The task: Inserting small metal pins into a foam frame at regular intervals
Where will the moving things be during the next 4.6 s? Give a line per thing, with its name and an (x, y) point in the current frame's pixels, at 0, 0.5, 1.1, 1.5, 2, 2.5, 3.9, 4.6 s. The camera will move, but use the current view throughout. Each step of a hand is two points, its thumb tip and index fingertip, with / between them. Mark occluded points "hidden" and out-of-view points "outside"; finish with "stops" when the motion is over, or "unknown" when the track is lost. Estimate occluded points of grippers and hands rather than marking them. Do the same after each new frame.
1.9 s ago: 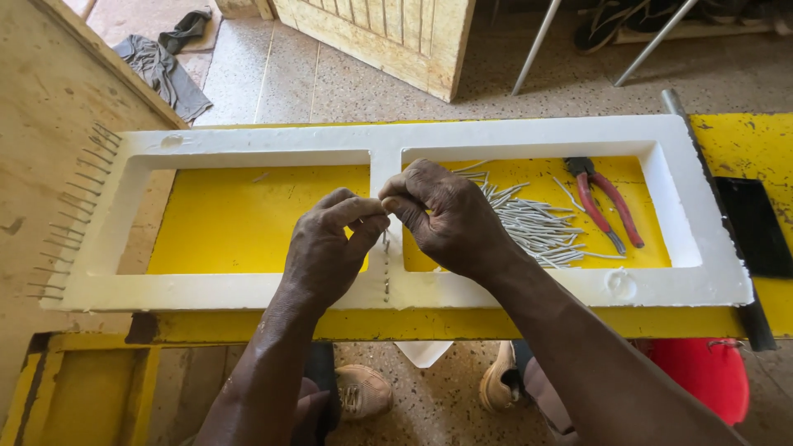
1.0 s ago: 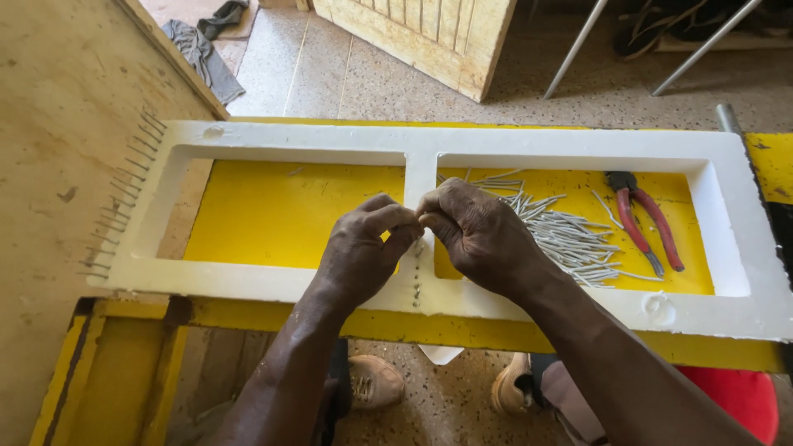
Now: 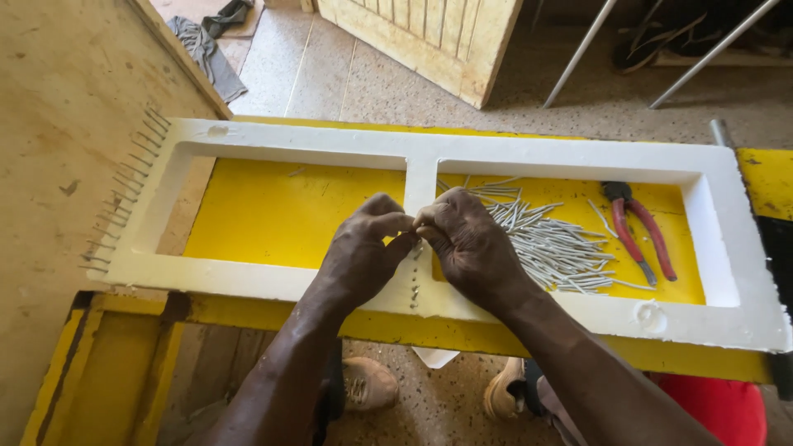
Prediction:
left hand: (412, 238)/(419, 231) (414, 231)/(421, 224) (418, 234)/(420, 228) (418, 238)/(421, 231) (417, 237)/(420, 230) (409, 230)/(423, 224) (414, 238)/(421, 228) (396, 219)/(410, 194)
right hand: (419, 230)/(418, 224) (422, 225)/(425, 220) (422, 221)/(432, 224) (420, 224)/(431, 226) (430, 216)/(431, 208) (437, 209)/(433, 214) (465, 187)/(460, 199) (496, 205)/(497, 202)

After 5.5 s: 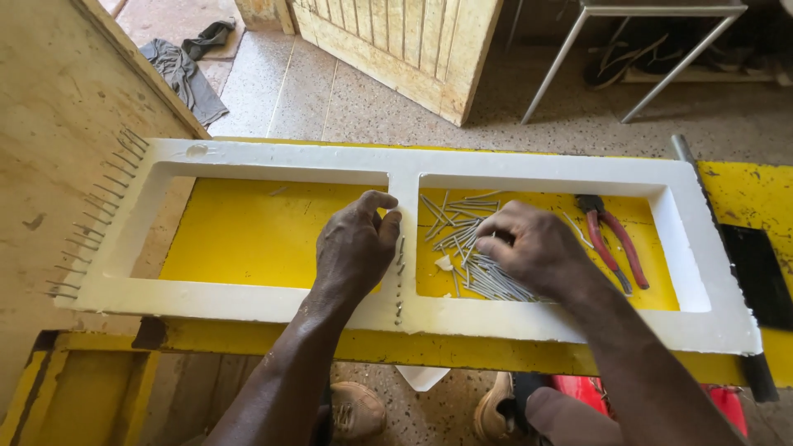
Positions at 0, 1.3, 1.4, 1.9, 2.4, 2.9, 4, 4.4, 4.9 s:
red-handled pliers: (603, 230) (603, 230) (603, 230) (603, 230) (603, 230) (600, 218) (613, 224) (571, 212) (484, 175)
slightly curved metal pin: hidden (497, 217) (491, 205) (417, 190) (396, 166) (415, 166) (410, 170) (411, 161) (407, 149)
left hand: (392, 216)/(392, 203) (378, 190)/(389, 183) (379, 187)/(389, 182) (395, 193)/(406, 191) (383, 192)/(384, 202) (400, 194)/(397, 206) (391, 183)/(400, 200) (387, 182)/(403, 193) (387, 176)/(402, 185)
right hand: (482, 247)/(479, 240) (500, 203)/(500, 192) (495, 197)/(494, 173) (444, 176)/(447, 168) (503, 179)/(516, 185) (587, 231)/(617, 233) (624, 216)/(596, 229) (563, 237)/(562, 222) (514, 209)/(479, 183)

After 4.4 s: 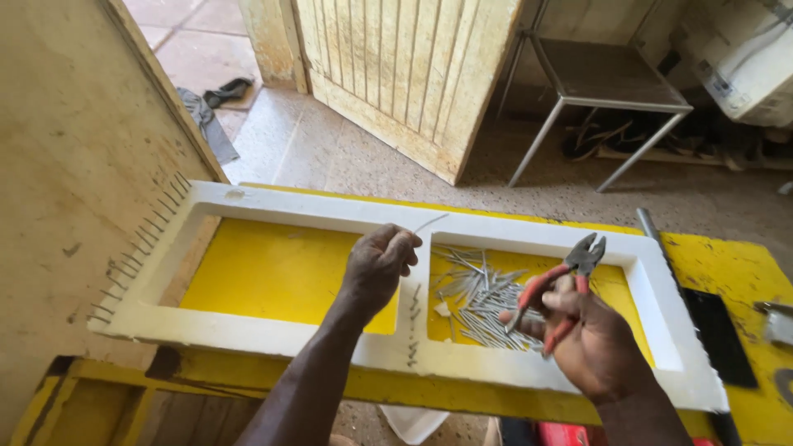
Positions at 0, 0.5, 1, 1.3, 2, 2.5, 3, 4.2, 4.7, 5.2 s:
red-handled pliers: (566, 279) (503, 243) (495, 264) (483, 266) (472, 265) (472, 265) (475, 271) (471, 279) (488, 269) (476, 281)
slightly curved metal pin: (429, 223) (426, 213) (426, 214) (437, 224) (441, 225) (437, 227) (434, 236) (419, 252) (393, 211) (412, 228)
left hand: (406, 239)/(418, 249) (408, 234)/(420, 242) (404, 233)/(416, 246) (417, 236)/(427, 252) (420, 238)/(432, 250) (417, 241)/(425, 259) (414, 239)/(406, 280) (410, 242)/(422, 257) (404, 227)/(418, 219) (419, 237)/(417, 228)
right hand: (559, 300)/(557, 287) (522, 273)/(492, 248) (492, 316)/(462, 289) (468, 305)/(456, 293) (461, 299)/(454, 301) (462, 294)/(469, 311) (465, 301)/(462, 301) (462, 310)/(466, 317) (484, 300)/(480, 297) (470, 314)/(467, 328)

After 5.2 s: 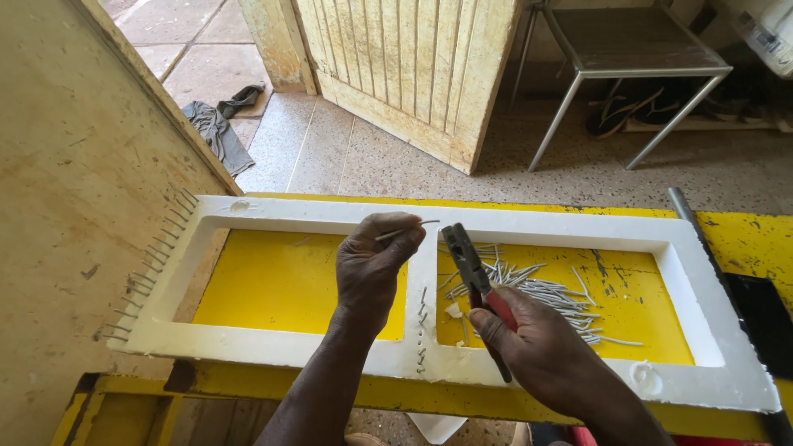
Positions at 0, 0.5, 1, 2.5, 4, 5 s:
slightly curved metal pin: (409, 228) (420, 240) (431, 229) (418, 242) (439, 227) (438, 227)
left hand: (417, 238)/(413, 228) (438, 249)/(433, 238) (405, 232)/(430, 236) (399, 242)/(420, 257) (416, 234)/(416, 272) (416, 237)/(433, 256)
right hand: (478, 315)/(478, 329) (468, 316)/(464, 322) (474, 299)/(474, 303) (462, 318)/(461, 309) (468, 310)/(468, 300) (465, 314)/(457, 305)

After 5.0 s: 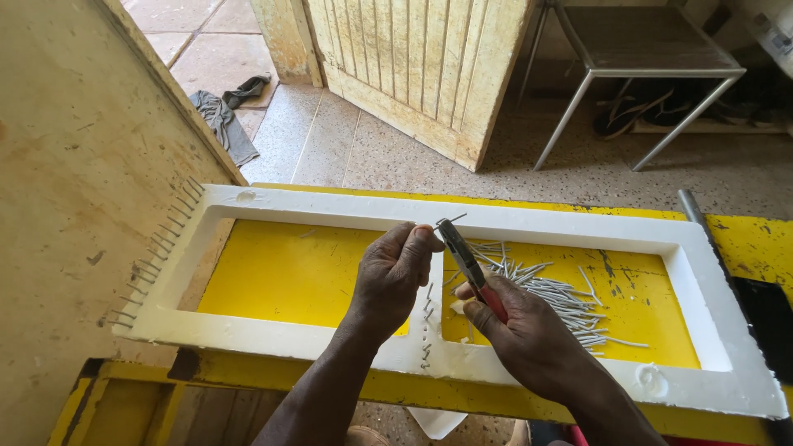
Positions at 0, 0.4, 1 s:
red-handled pliers: (476, 276) (494, 272) (484, 268)
right hand: (471, 309)/(463, 300) (485, 300)/(482, 300) (481, 298)/(481, 277)

